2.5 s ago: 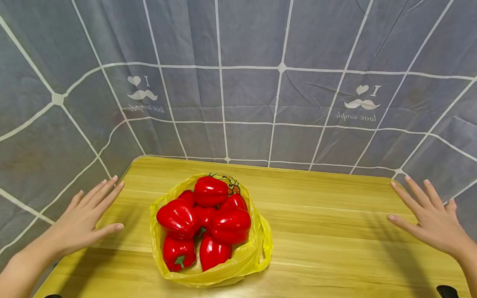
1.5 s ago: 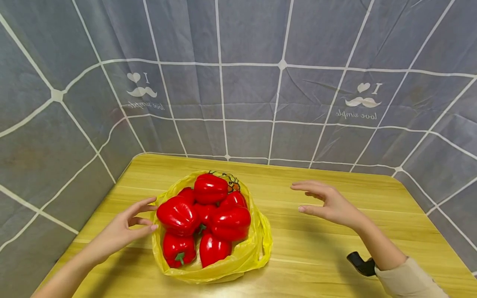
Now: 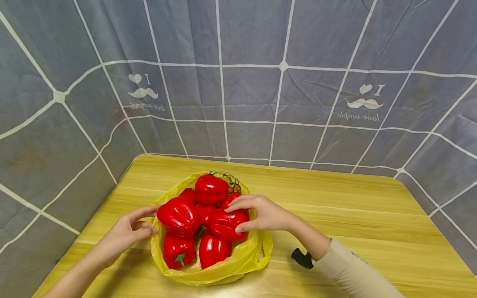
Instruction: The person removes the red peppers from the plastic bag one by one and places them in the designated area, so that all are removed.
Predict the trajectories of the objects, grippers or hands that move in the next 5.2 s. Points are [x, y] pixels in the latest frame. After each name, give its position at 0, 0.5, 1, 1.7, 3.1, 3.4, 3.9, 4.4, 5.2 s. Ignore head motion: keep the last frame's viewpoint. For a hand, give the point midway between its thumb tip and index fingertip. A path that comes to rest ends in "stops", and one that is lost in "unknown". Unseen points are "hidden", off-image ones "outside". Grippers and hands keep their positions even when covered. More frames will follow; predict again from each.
red bell pepper: [228, 224] [227, 224] [227, 223] [234, 207] [277, 176] [278, 177] [277, 178] [276, 174] [274, 169]
right hand: [229, 222] [228, 222] [228, 222] [235, 205] [276, 172] [277, 173] [277, 174] [278, 169] [277, 164]

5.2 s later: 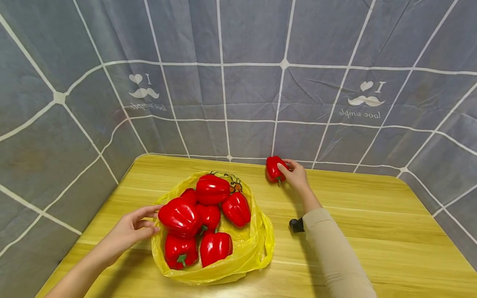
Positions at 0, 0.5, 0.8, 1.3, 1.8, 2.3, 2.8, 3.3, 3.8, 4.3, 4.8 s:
right hand: [279, 163] [282, 162] [277, 161] [259, 165] [227, 176] [197, 197] [185, 211] [181, 218] [178, 220] [183, 219] [186, 219]

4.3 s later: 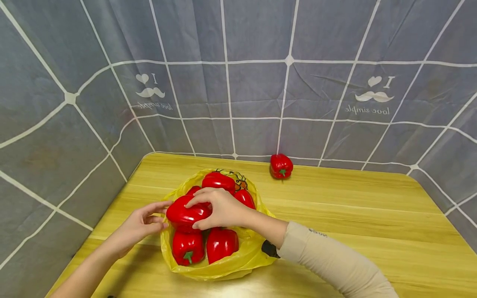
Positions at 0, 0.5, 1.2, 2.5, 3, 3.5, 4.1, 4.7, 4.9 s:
red bell pepper: [189, 214] [189, 214] [198, 210] [224, 187] [239, 179] [259, 170] [282, 165] [302, 168] [307, 169]
right hand: [187, 218] [190, 218] [200, 214] [228, 192] [244, 183] [263, 175] [286, 169] [305, 170] [310, 172]

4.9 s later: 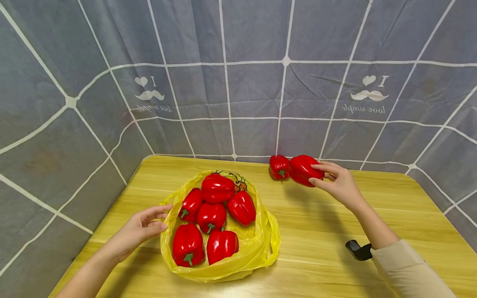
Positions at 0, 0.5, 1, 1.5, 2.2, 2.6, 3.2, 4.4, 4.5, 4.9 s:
red bell pepper: [306, 171] [314, 176] [314, 181] [312, 180] [305, 171] stops
right hand: [309, 173] [318, 179] [318, 183] [315, 182] [307, 173] [306, 172] [309, 167] [273, 157] [270, 156] [258, 154]

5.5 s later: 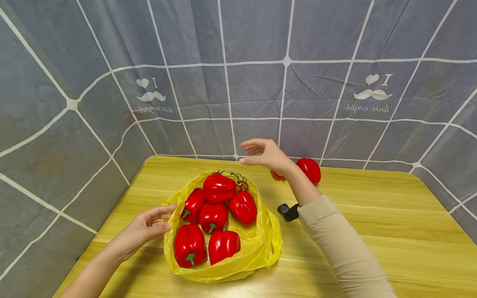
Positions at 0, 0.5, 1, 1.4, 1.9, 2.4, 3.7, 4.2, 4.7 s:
red bell pepper: [219, 188] [219, 188] [219, 188] [219, 188] [219, 188] [217, 188] [224, 177] [234, 175] [243, 172]
right hand: [238, 153] [225, 161] [219, 173] [217, 176] [216, 184] [215, 186] [225, 173] [236, 170] [245, 169]

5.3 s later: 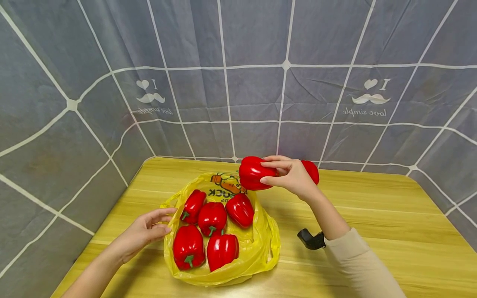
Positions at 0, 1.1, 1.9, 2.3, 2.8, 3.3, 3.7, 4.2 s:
red bell pepper: [258, 173] [293, 173] [321, 182] [329, 186] [337, 192] [341, 190] [340, 185] [336, 179]
right hand: [259, 172] [295, 171] [325, 180] [334, 185] [340, 190] [342, 188] [341, 184] [336, 179]

